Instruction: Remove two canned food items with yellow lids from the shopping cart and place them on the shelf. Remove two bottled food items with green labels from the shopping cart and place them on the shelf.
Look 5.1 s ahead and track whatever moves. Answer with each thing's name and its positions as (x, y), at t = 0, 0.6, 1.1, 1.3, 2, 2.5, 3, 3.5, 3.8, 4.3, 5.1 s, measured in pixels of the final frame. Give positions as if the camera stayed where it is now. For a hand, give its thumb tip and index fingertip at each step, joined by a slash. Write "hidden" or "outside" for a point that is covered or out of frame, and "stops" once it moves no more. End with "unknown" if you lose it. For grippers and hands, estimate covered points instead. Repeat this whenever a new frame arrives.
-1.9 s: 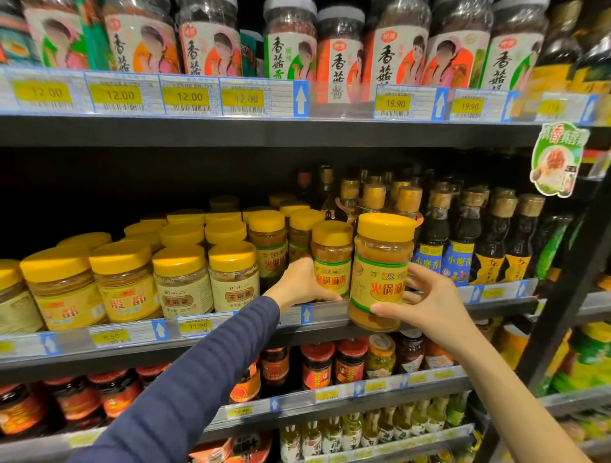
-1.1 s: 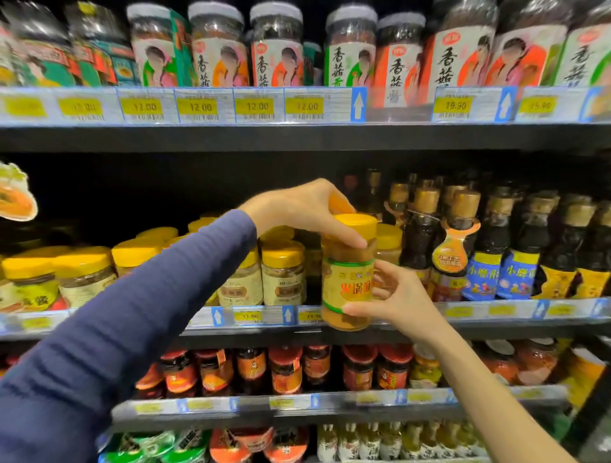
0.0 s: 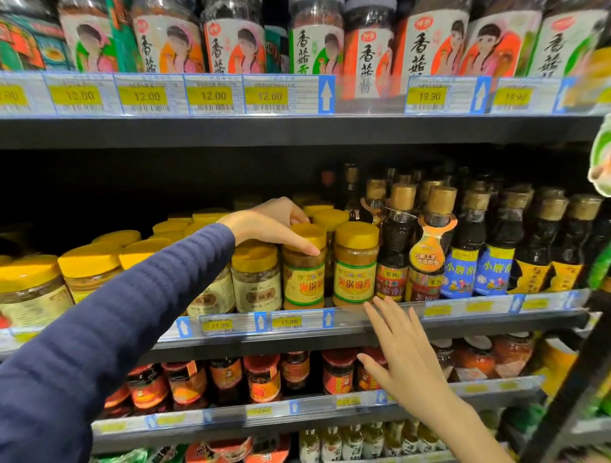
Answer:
left hand: (322, 250)/(312, 223) (315, 252)/(314, 216) (214, 284)/(214, 244) (20, 385)/(36, 328) unknown
right hand: (360, 369)/(369, 311) (363, 368)/(369, 310) (298, 352)/(297, 303) (153, 384)/(150, 328) unknown

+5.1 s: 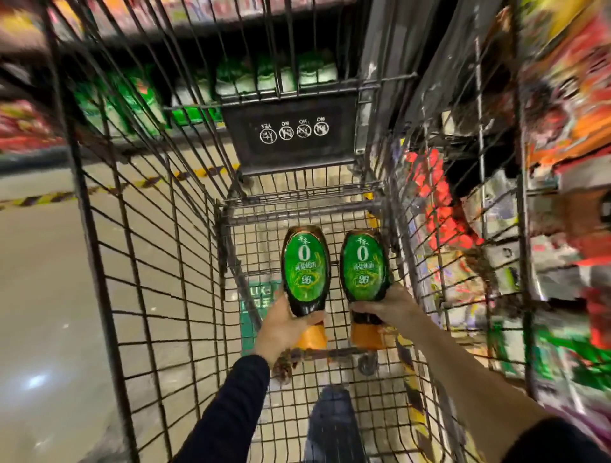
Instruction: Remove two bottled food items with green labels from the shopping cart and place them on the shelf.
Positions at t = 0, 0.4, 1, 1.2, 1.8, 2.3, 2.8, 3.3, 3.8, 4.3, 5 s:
dark squeeze bottle with green label and orange cap: (306, 280) (290, 241) hidden hidden hidden hidden hidden hidden hidden hidden hidden
dark squeeze bottle with green label and orange cap: (364, 279) (387, 229) hidden hidden hidden hidden hidden hidden hidden hidden hidden
left hand: (327, 314)/(301, 286) (341, 314)/(275, 244) unknown
right hand: (345, 309)/(362, 291) (380, 298)/(393, 244) unknown

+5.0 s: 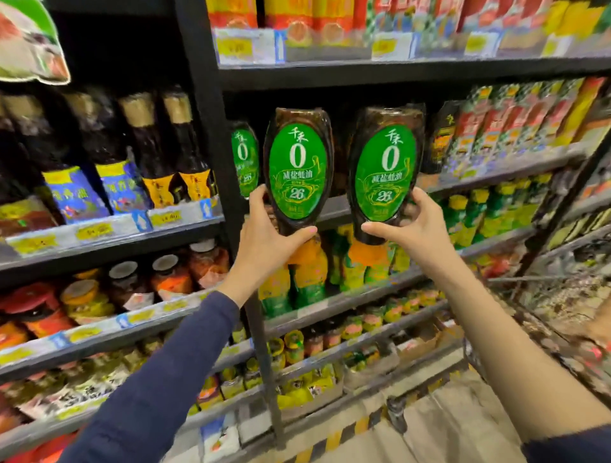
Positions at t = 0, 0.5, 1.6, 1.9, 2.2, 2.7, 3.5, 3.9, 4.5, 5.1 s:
dark squeeze bottle with green label and orange cap: (298, 179) (291, 144) (282, 163) stops
dark squeeze bottle with green label and orange cap: (386, 179) (344, 148) (326, 153) (325, 152) (321, 147) (316, 165) stops
left hand: (316, 225)/(272, 180) (310, 180)/(262, 146) (303, 189)/(256, 172) (302, 192)/(270, 184) (303, 190)/(271, 183) (303, 189)/(269, 186) (301, 190)/(271, 191) (304, 190)/(272, 194) (331, 188)/(309, 183) (336, 185)/(311, 184)
right hand: (365, 224)/(384, 189) (341, 178)/(352, 147) (337, 178)/(343, 149) (335, 178)/(342, 151) (329, 171)/(337, 143) (320, 184)/(331, 161) (320, 185)/(334, 164) (322, 180)/(338, 169) (340, 149)/(353, 145) (338, 127)/(322, 107)

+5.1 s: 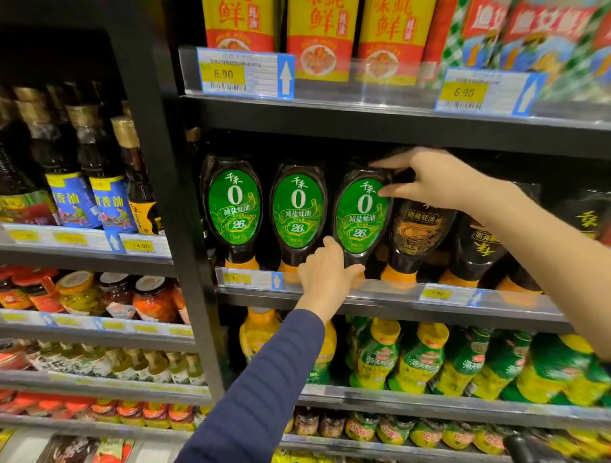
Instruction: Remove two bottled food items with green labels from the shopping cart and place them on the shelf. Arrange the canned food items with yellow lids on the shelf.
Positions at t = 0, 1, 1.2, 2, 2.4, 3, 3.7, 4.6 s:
left hand: (363, 263)/(331, 251) (310, 260)/(278, 252) (307, 258)/(277, 255) (296, 258)/(275, 248) (225, 317)/(233, 276) outside outside outside
right hand: (378, 191)/(367, 160) (308, 174)/(304, 154) (306, 178)/(301, 161) (313, 177)/(307, 152) (315, 240)/(315, 185) outside/(19, 353) outside outside

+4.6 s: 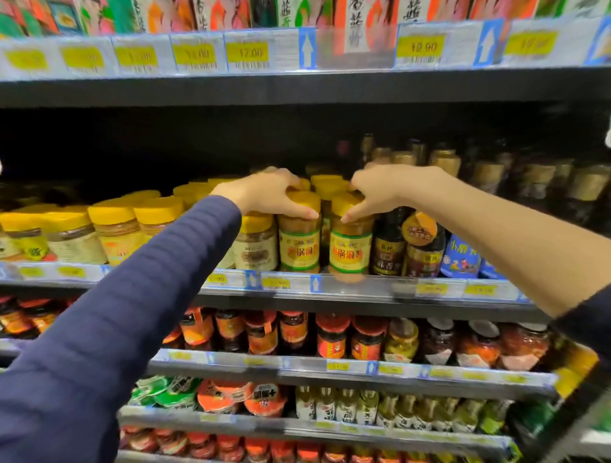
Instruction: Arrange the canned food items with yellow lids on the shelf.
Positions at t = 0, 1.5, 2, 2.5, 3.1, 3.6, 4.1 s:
yellow-lidded jar with green-edged yellow label: (350, 236) (345, 239) (342, 245) stops
left hand: (318, 212)/(305, 181) (297, 202)/(290, 177) (206, 220)/(208, 190) (207, 228)/(217, 200) (211, 228)/(214, 201) (109, 209)/(122, 185) (118, 221)/(127, 193)
right hand: (339, 214)/(353, 187) (327, 213)/(333, 175) (243, 218)/(247, 184) (237, 233)/(242, 201) (234, 231)/(251, 197) (139, 206)/(157, 178) (138, 219)/(162, 192)

